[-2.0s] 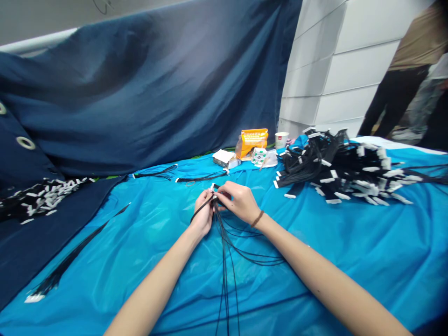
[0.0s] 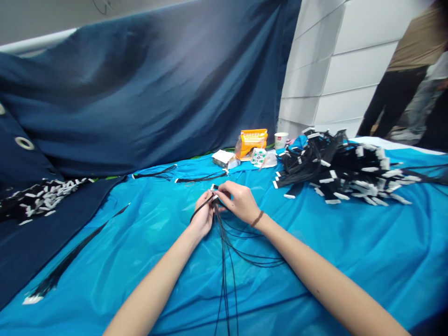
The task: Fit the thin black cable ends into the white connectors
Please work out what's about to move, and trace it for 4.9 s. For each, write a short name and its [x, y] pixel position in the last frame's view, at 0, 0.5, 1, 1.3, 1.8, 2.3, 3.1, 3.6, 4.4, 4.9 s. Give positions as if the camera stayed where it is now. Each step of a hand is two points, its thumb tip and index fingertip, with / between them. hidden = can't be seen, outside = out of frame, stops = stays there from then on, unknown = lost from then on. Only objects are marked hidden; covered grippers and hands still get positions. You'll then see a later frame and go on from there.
left hand: [215, 191]/[216, 192] [210, 193]/[212, 191] [205, 194]/[204, 193] [205, 192]/[206, 193] [207, 190]/[209, 193] [208, 190]/[209, 193] [210, 190]/[212, 193] stops
right hand: [217, 193]/[218, 195] [219, 190]/[219, 192] [220, 191]/[220, 194] [217, 194]/[219, 195] [215, 197]/[218, 200] [214, 200]/[213, 203] [213, 202]/[208, 202] [214, 202]/[209, 201] [214, 205]/[210, 204] [214, 206]/[211, 207]

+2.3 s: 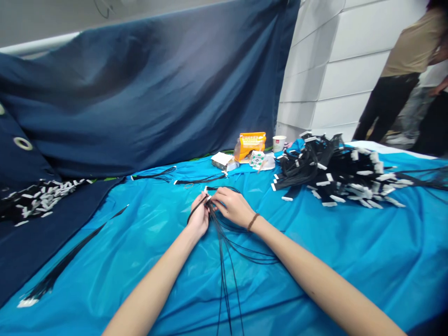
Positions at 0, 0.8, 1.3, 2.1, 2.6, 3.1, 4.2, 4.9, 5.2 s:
right hand: [214, 201]/[213, 205] [212, 204]/[208, 204] [213, 203]/[208, 203] [213, 206]/[209, 206] [213, 208]/[210, 208] stops

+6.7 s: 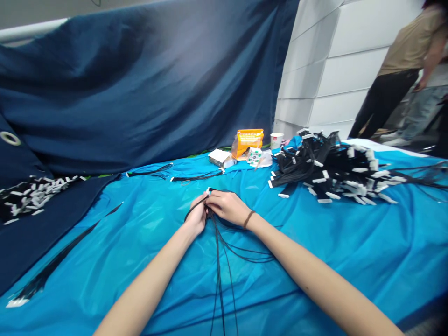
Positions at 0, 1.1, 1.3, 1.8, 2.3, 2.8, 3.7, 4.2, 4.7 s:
black cable harness with white connectors: [210, 210] [210, 211] [211, 211] [210, 212] [211, 211] [211, 207] [203, 203] [194, 204] [192, 203]
left hand: [210, 192]/[210, 195] [210, 192]/[211, 194] [210, 192]/[211, 195] [210, 192]/[212, 195] [210, 192]/[212, 194] [206, 195]/[208, 194] [197, 193]/[197, 193] [185, 192]/[185, 193] [181, 192]/[183, 194]
right hand: [209, 206]/[206, 207] [209, 206]/[207, 208] [209, 206]/[207, 208] [209, 206]/[206, 208] [209, 206]/[205, 206] [214, 194]/[207, 193] [233, 172]/[226, 168] [229, 175]/[225, 173] [235, 171]/[234, 168]

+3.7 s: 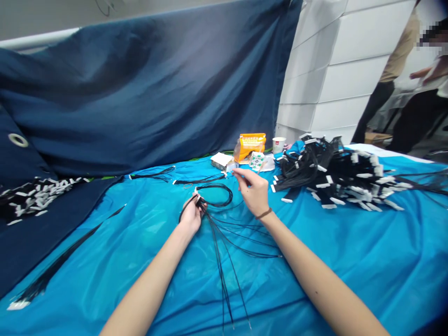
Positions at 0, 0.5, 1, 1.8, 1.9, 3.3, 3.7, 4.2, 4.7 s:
black cable harness with white connectors: [204, 207] [196, 208] stops
left hand: [198, 196]/[198, 196] [187, 196]/[186, 196] [182, 196]/[184, 197] [188, 197]/[187, 197] stops
right hand: [235, 176]/[228, 172] [231, 178]/[227, 176] [238, 175]/[236, 172] [239, 178]/[240, 173] [239, 177]/[240, 172] [237, 176]/[238, 178] [238, 175]/[239, 176] [231, 179]/[231, 179] [244, 170]/[245, 181]

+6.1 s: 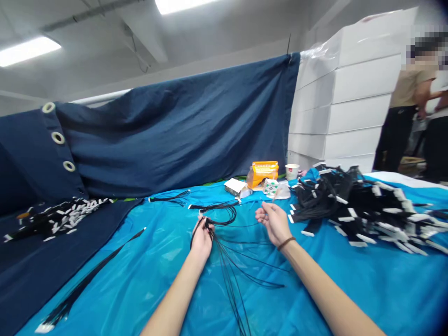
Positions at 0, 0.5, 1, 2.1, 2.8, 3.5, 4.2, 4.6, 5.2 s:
black cable harness with white connectors: [211, 227] [213, 229] [211, 229] [210, 234] [214, 234] [205, 232] [198, 233] [202, 232] [217, 231]
right hand: [260, 200]/[264, 207] [262, 199]/[263, 205] [255, 202]/[257, 207] [265, 198]/[266, 202] [250, 219]/[251, 223] [243, 225]/[244, 230] [234, 231]/[235, 238] [234, 231]/[234, 238] [233, 222]/[231, 227]

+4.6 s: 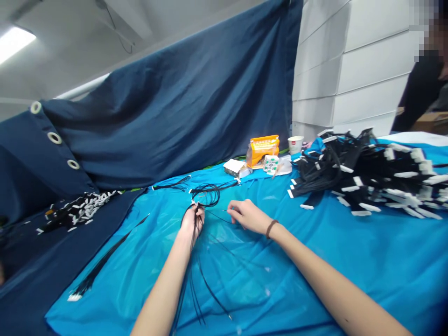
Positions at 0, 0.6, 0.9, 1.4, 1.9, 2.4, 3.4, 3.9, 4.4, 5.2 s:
black cable harness with white connectors: [198, 214] [212, 212] [216, 211] [218, 217] [218, 219] [217, 218] [223, 216] [224, 217] [226, 218] [223, 220]
left hand: [198, 205]/[196, 203] [206, 198]/[208, 201] [210, 196]/[212, 201] [217, 207]/[219, 208] [220, 212]/[219, 209] [218, 206]/[216, 209] [223, 200]/[224, 208] stops
right hand: [228, 211]/[229, 218] [227, 202]/[225, 207] [233, 195]/[231, 200] [238, 189]/[236, 194] [236, 193]/[233, 194] [225, 208]/[223, 209] [229, 204]/[228, 207] [229, 204]/[229, 208] [229, 204]/[229, 208] [225, 213]/[222, 212]

